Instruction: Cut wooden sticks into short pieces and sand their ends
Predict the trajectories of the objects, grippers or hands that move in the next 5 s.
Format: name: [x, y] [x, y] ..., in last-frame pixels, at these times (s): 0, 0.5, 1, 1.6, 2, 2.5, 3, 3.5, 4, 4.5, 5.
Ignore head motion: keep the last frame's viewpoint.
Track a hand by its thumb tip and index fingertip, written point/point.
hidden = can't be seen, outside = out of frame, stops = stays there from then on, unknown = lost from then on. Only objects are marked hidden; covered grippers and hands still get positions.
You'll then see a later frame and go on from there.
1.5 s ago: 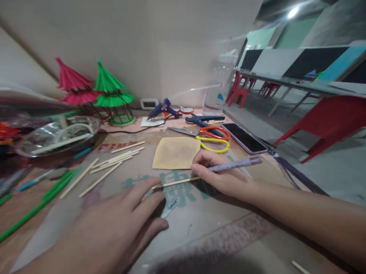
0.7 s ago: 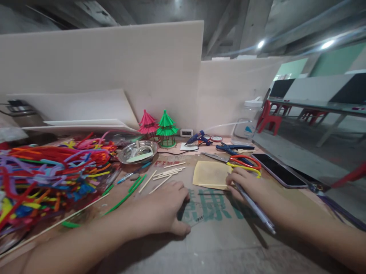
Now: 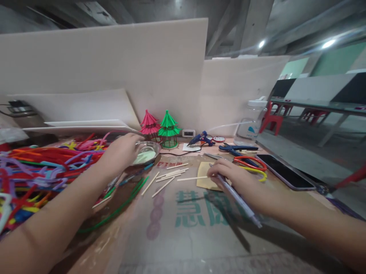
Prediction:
purple pen: [239, 199] [206, 182] [156, 182] [156, 180] [154, 184] [115, 209] [115, 209] [115, 209] hidden hidden hidden
short wooden stick: [193, 178] [176, 173] hidden hidden hidden hidden hidden hidden hidden hidden hidden
long wooden stick: [154, 144] [164, 133] [164, 124] [167, 144] [169, 138] [163, 126] [187, 129] [192, 146] [195, 156] [192, 145] [188, 134]
blue cutting pliers: [237, 149] [237, 149] [237, 149] [237, 149] [237, 149] [237, 149] [237, 149] [237, 149] [227, 148] [236, 131] [222, 163]
left hand: [148, 146]/[149, 144] [158, 144]/[163, 145] [152, 135]/[155, 140] [165, 152]/[164, 156] [163, 147]/[162, 152] [153, 137]/[157, 144] [194, 134]/[191, 142] [200, 150]/[197, 163] [207, 154]/[205, 158] [202, 149]/[203, 147] [215, 158]/[205, 140]
right hand: [217, 177]/[209, 181] [193, 170]/[188, 166] [161, 197]/[152, 197] [161, 201]/[152, 200] [153, 196]/[146, 196] [184, 182]/[179, 178] [240, 170]/[233, 162] [236, 166]/[230, 158] [230, 154]/[232, 148] [241, 137]/[236, 129] [213, 172]/[204, 165]

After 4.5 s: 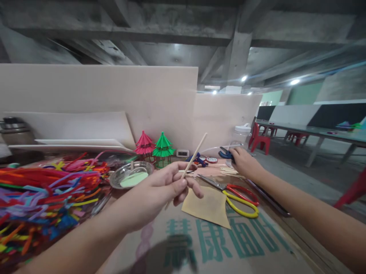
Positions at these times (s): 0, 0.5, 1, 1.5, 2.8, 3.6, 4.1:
long wooden stick: [186, 169] [183, 159] [181, 159] [193, 152] [231, 242] [228, 263] [225, 265]
blue cutting pliers: [228, 154] [214, 191] [198, 196] [213, 181] [224, 211] [228, 225] [227, 224]
left hand: [194, 178]/[196, 174] [205, 187]/[198, 166] [204, 187]/[194, 179] [188, 166]/[191, 174] [194, 211]/[194, 226] [192, 220]/[198, 241] [196, 222]/[202, 241]
right hand: [233, 160]/[228, 152] [205, 199]/[197, 192] [191, 234]/[188, 211] [206, 192]/[204, 171] [239, 182]/[229, 176] [236, 188]/[235, 186] [240, 188]/[235, 188]

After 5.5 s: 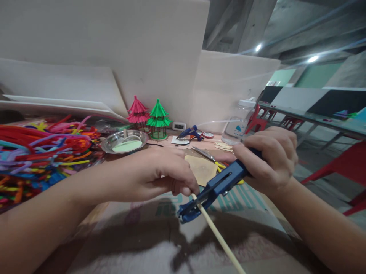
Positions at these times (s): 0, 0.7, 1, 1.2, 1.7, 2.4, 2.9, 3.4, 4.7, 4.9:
long wooden stick: [207, 218] [206, 217] [206, 217] [207, 217] [197, 147] [174, 161] [173, 160] [168, 155] [211, 185] [210, 185]
blue cutting pliers: [216, 187] [215, 187] [216, 186] [214, 187] [202, 157] [193, 163] [194, 162] [230, 127] [274, 121] [261, 121]
left hand: [178, 183]/[189, 202] [181, 185]/[189, 201] [180, 186]/[190, 200] [186, 187]/[189, 201] [185, 162]/[194, 114] [181, 167]/[196, 138] [178, 163]/[195, 132] [177, 154]/[186, 139] [230, 174]/[226, 161] [228, 175]/[224, 158]
right hand: [227, 157]/[226, 154] [225, 158]/[225, 156] [225, 160]/[228, 157] [224, 156]/[227, 154] [197, 167]/[202, 165] [190, 179]/[197, 179] [189, 180]/[196, 179] [227, 137]/[235, 139] [241, 131]/[232, 152] [239, 131]/[227, 148]

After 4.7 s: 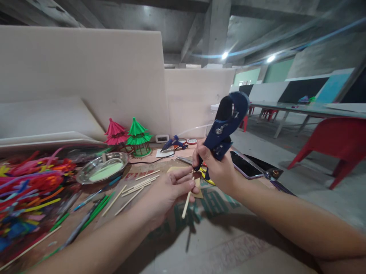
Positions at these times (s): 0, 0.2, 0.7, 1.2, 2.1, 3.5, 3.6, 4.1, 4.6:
long wooden stick: [188, 198] [188, 198] [167, 201] [146, 204] [157, 200] hidden hidden hidden [141, 177]
blue cutting pliers: [223, 129] [213, 131] [217, 135] [213, 140] hidden [203, 141] [203, 144] [192, 149] [181, 151]
left hand: [202, 183]/[201, 169] [202, 184]/[199, 166] [190, 169]/[190, 170] [209, 200]/[209, 201] [153, 206]/[151, 205] [166, 164]/[165, 163] [164, 163]/[164, 162] [154, 160]/[159, 153] [154, 153]/[160, 149]

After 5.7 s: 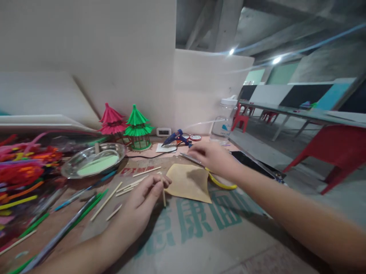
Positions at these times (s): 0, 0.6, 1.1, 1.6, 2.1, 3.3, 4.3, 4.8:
long wooden stick: [163, 190] [166, 192] [167, 198] [171, 199] [191, 193] [188, 198] [184, 203] [187, 194]
yellow sandpaper sheet: [189, 183] [189, 183] [189, 183] [189, 183] [189, 183] [202, 235] [202, 238] [200, 232]
left hand: [163, 182]/[167, 188] [167, 184]/[169, 191] [171, 187]/[171, 192] [171, 196]/[174, 200] [170, 192]/[176, 189] [180, 227]/[177, 211] stops
right hand: [190, 156]/[189, 158] [205, 141]/[209, 144] [177, 181]/[173, 185] [179, 209]/[180, 215] [196, 198]/[178, 197] [181, 203]/[184, 211] [179, 206]/[182, 214] [179, 206]/[182, 214]

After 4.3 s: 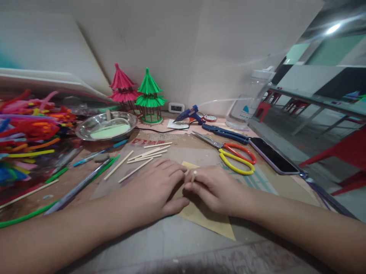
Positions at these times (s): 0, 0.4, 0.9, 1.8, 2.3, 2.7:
long wooden stick: [193, 178] [197, 170] [191, 172] [200, 170] [193, 167] [194, 175]

